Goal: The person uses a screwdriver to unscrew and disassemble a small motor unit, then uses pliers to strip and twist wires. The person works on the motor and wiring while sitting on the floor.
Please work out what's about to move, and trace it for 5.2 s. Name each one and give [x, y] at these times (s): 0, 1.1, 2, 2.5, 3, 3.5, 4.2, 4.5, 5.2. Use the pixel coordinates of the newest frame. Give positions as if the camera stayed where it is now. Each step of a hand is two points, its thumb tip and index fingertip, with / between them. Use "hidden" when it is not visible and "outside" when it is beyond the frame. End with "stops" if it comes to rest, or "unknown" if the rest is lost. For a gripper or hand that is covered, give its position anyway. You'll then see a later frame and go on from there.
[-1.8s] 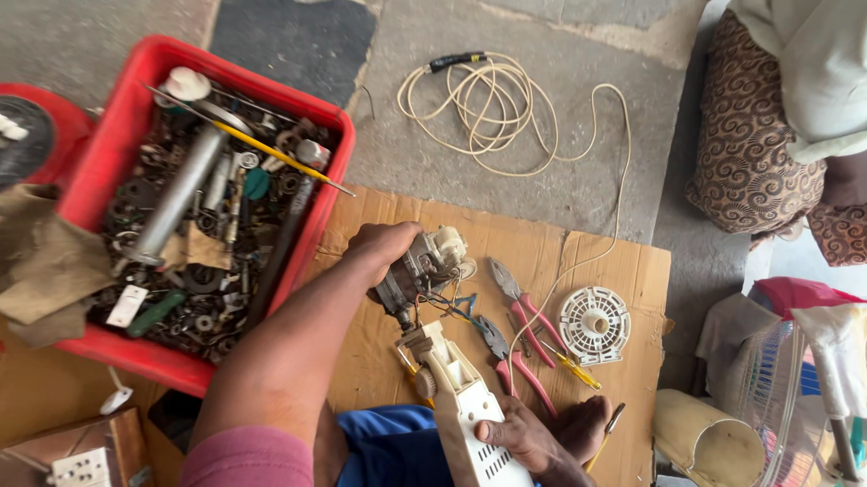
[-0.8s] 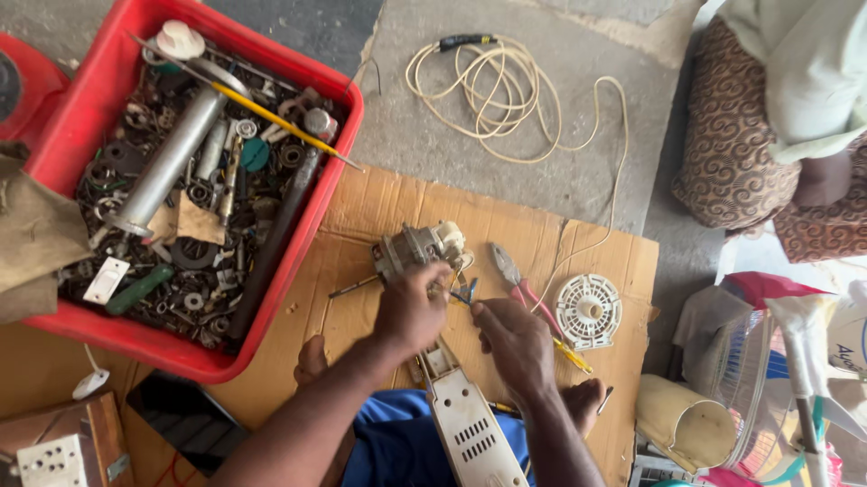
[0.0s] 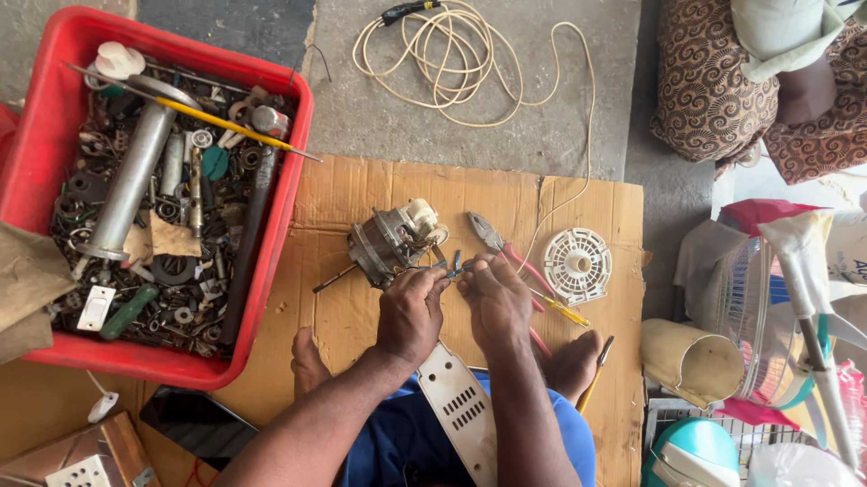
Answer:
bunch of thin coloured motor wires: [448, 275] [444, 277] [413, 268] [421, 267] [425, 271] [414, 270] [407, 274] stops
short strip of blue insulating tape: [452, 275] hidden hidden hidden hidden hidden hidden [454, 256] [454, 256]
short strip of blue insulating tape: [455, 260] [455, 260] hidden hidden [429, 267] [427, 268] hidden hidden hidden
left hand: [444, 280]/[443, 270] [434, 284]/[437, 265] [404, 266]/[406, 256] [409, 268]/[412, 263] [415, 277]/[419, 274] [403, 271]/[409, 267] [388, 263]/[388, 264] [386, 259]/[387, 258] [394, 263]/[398, 265]
right hand: [483, 263]/[479, 258] [483, 274]/[477, 258] [416, 277]/[422, 257] [426, 277]/[426, 265] [430, 284]/[429, 282] [413, 288]/[412, 259] [413, 278]/[419, 265] [403, 294]/[414, 254] [407, 287]/[404, 272]

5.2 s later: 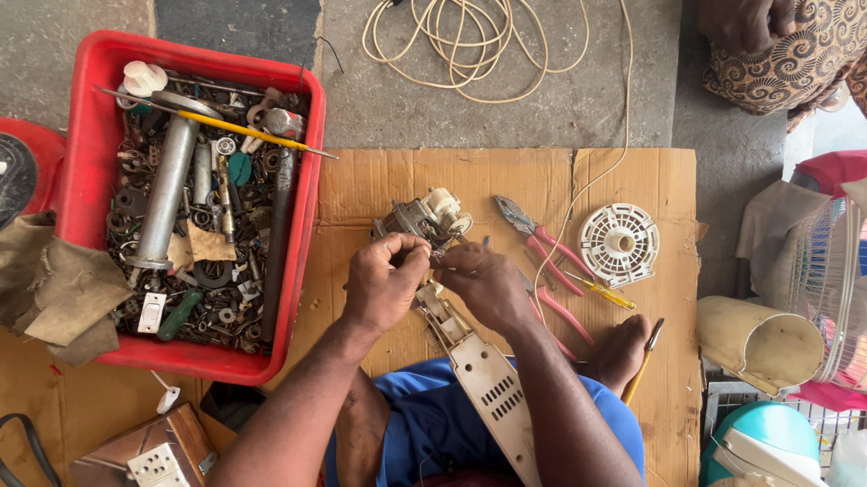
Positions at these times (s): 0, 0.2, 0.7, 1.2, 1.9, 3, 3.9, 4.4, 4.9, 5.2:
left hand: [424, 252]/[428, 254] [421, 251]/[422, 250] [427, 267]/[429, 266] [422, 252]/[424, 254] [422, 251]/[426, 253] [426, 266]/[429, 269] [427, 266]/[429, 267] [427, 263]/[427, 268] [432, 274]/[434, 278] [431, 281]/[434, 283]
right hand: [439, 275]/[436, 260] [438, 274]/[438, 263] [450, 270]/[447, 256] [441, 282]/[442, 270] [440, 283]/[440, 271] [450, 264]/[450, 252] [448, 262]/[451, 253] [457, 250]/[459, 245] [455, 249]/[458, 242] [451, 256]/[454, 248]

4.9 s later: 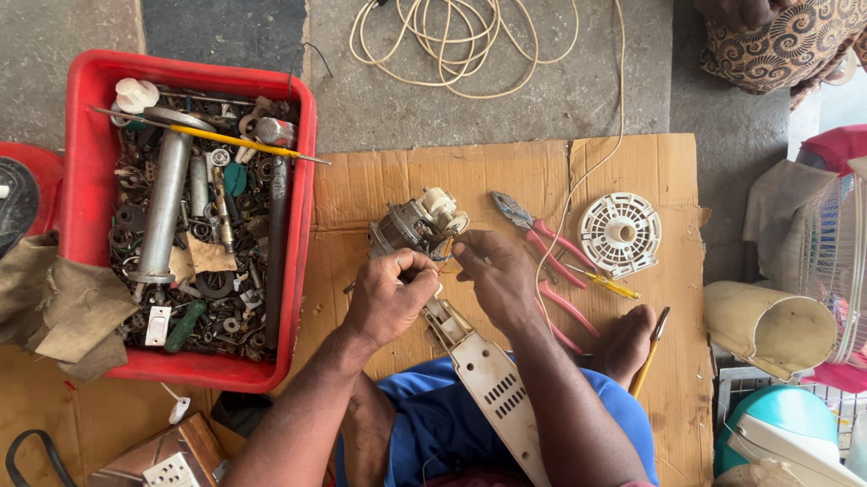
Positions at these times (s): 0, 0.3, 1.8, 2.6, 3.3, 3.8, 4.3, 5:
bunch of thin coloured motor wires: [444, 258] [444, 263] [392, 250] [392, 248] [434, 255] [405, 273] [405, 271] [437, 264]
left hand: [434, 274]/[436, 276] [433, 280]/[437, 282] [382, 241]/[381, 244] [381, 246]/[383, 245] [417, 243]/[421, 251] [359, 251]/[371, 255] [336, 245]/[360, 251] [352, 242]/[343, 236]
right hand: [456, 247]/[459, 240] [453, 254]/[455, 246] [399, 274]/[398, 281] [378, 283]/[384, 278] [455, 260]/[448, 265] [538, 242]/[534, 248] [519, 253]/[510, 244] [463, 257]/[463, 255]

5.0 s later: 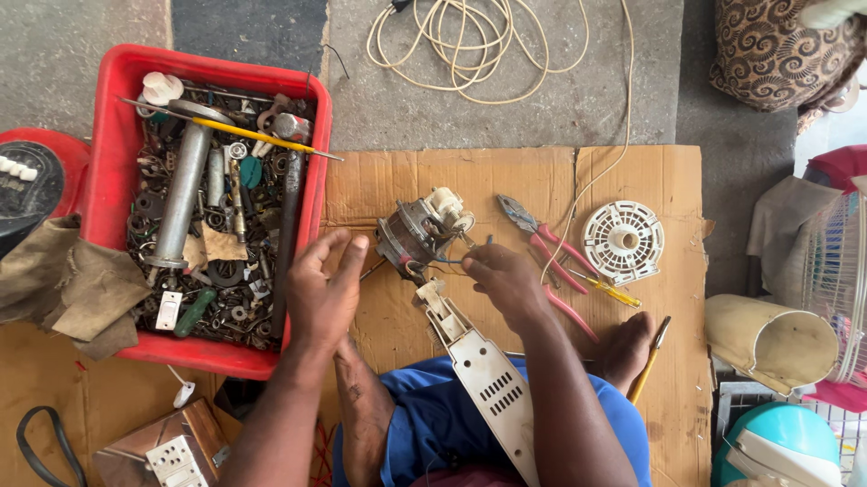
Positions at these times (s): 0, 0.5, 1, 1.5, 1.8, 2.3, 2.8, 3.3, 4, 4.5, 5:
bunch of thin coloured motor wires: [442, 265] [465, 257] [468, 253] [469, 252] [469, 253] [469, 255] [468, 257] [468, 264] [458, 257] stops
short strip of blue insulating tape: [455, 261] [471, 258] [475, 257] [480, 255] [481, 255] [480, 248] [480, 242] [479, 234] stops
left hand: [359, 238]/[351, 233] [455, 257]/[453, 247] [466, 256]/[468, 257] [468, 259]/[473, 264] [471, 260]/[476, 265] [466, 264]/[473, 271] [465, 268]/[471, 270] [459, 272]/[471, 271] [450, 260]/[455, 246] [447, 254]/[452, 258] [443, 251]/[451, 256]
right hand: [468, 260]/[467, 258] [491, 252]/[486, 251] [499, 244]/[490, 246] [502, 241]/[490, 239] [502, 241]/[492, 237] [548, 265]/[551, 248] [541, 239]/[546, 228] [487, 270]/[475, 244] [459, 264]/[456, 254] [469, 268]/[465, 260] [459, 260]/[456, 258]

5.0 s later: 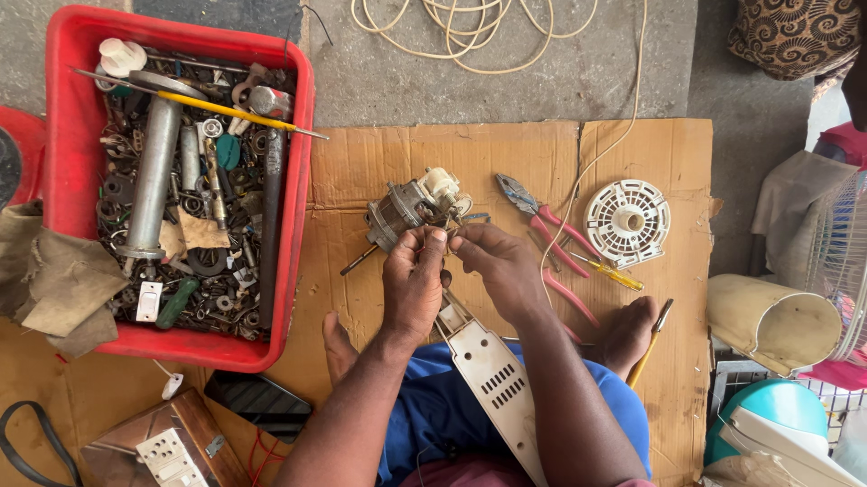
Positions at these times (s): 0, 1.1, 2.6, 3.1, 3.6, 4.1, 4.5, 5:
bunch of thin coloured motor wires: [450, 239] [444, 243] [465, 250] [475, 255] [458, 274] [465, 273] [468, 288] [467, 300]
left hand: [439, 233]/[446, 238] [434, 230]/[440, 238] [458, 256]/[461, 252] [471, 267]/[472, 266] [460, 294]/[461, 293] [464, 288]/[466, 287] [466, 296]/[466, 295] [467, 303]/[462, 302]
right hand: [455, 242]/[452, 239] [454, 244]/[447, 243] [485, 255]/[478, 245] [496, 260]/[489, 259] [509, 289]/[506, 285] [495, 301]/[487, 280] [490, 305]/[487, 291] [496, 308]/[491, 297]

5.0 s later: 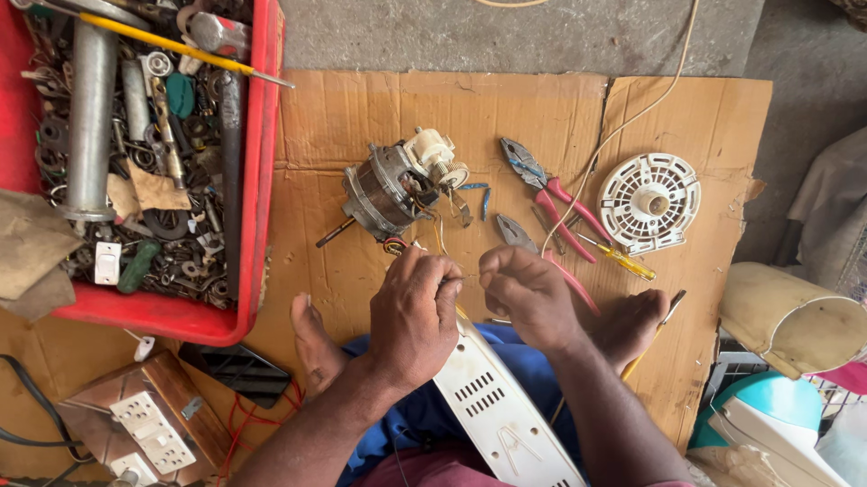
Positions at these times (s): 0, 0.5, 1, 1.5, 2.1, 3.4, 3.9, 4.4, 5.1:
right hand: [491, 282]/[486, 270] [478, 282]/[470, 275] [480, 284]/[473, 275] [479, 287]/[473, 273] [483, 277]/[476, 272] [467, 278]/[466, 277] [479, 282]/[470, 272] [476, 286]/[482, 272] [453, 284]/[444, 264]

